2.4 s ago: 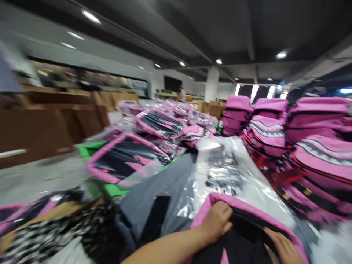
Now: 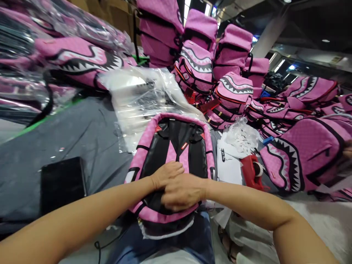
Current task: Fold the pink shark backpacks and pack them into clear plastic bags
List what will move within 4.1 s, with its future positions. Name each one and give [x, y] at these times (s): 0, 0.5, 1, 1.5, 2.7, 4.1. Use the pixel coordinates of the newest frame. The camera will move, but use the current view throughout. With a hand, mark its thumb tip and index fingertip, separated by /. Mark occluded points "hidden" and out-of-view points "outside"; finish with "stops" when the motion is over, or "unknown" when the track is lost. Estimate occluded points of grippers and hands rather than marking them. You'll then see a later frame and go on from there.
clear plastic bag: [146, 103] [146, 103] [146, 103] [146, 103] [152, 92] [165, 149]
left hand: [182, 174]/[182, 177] [175, 169]/[180, 167] [178, 206]/[183, 174] [118, 137]/[109, 139] [91, 101]/[85, 96] [108, 162]/[117, 156]
right hand: [164, 200]/[166, 194] [166, 199]/[171, 196] [187, 142]/[186, 133] [188, 147]/[187, 139] [188, 87]/[182, 88] [195, 159]/[193, 161]

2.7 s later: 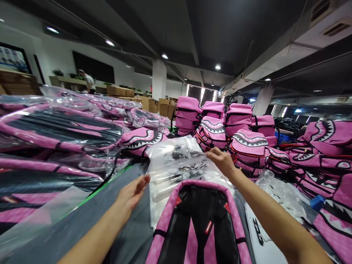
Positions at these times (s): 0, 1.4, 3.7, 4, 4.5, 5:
pink shark backpack with black back panel: [199, 235] [199, 235] [199, 235] [199, 235] [200, 233] [201, 226]
clear plastic bag: [184, 167] [192, 228] hidden outside [203, 255] [195, 257]
left hand: [141, 176]/[139, 174] [137, 246]/[144, 235] unknown
right hand: [209, 156]/[204, 156] [223, 240]/[221, 244] unknown

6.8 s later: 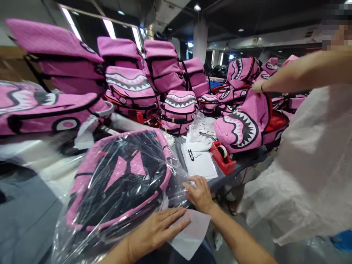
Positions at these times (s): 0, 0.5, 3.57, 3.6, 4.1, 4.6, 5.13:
clear plastic bag: [124, 189] [126, 184] [127, 196] [121, 197] [123, 196] [123, 192] [119, 191]
left hand: [171, 227]/[188, 219] [191, 161]/[187, 157] unknown
right hand: [189, 189]/[185, 184] [192, 174]/[187, 169] [206, 178]/[204, 184] [203, 176]/[203, 183] [202, 174]/[202, 181] [202, 170]/[203, 177] [224, 160]/[226, 164]

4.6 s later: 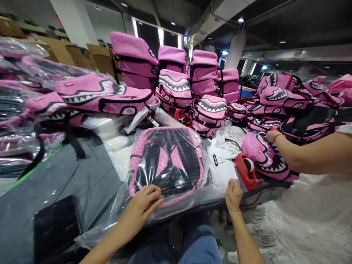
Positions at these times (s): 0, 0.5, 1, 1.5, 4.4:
pink shark backpack with black back panel: [167, 165] [160, 167] [160, 168] [160, 170] [166, 164]
right hand: [230, 179]/[227, 186] [251, 175]/[251, 179] [257, 172]/[259, 178] [244, 180]/[247, 191] [227, 188]/[228, 196]

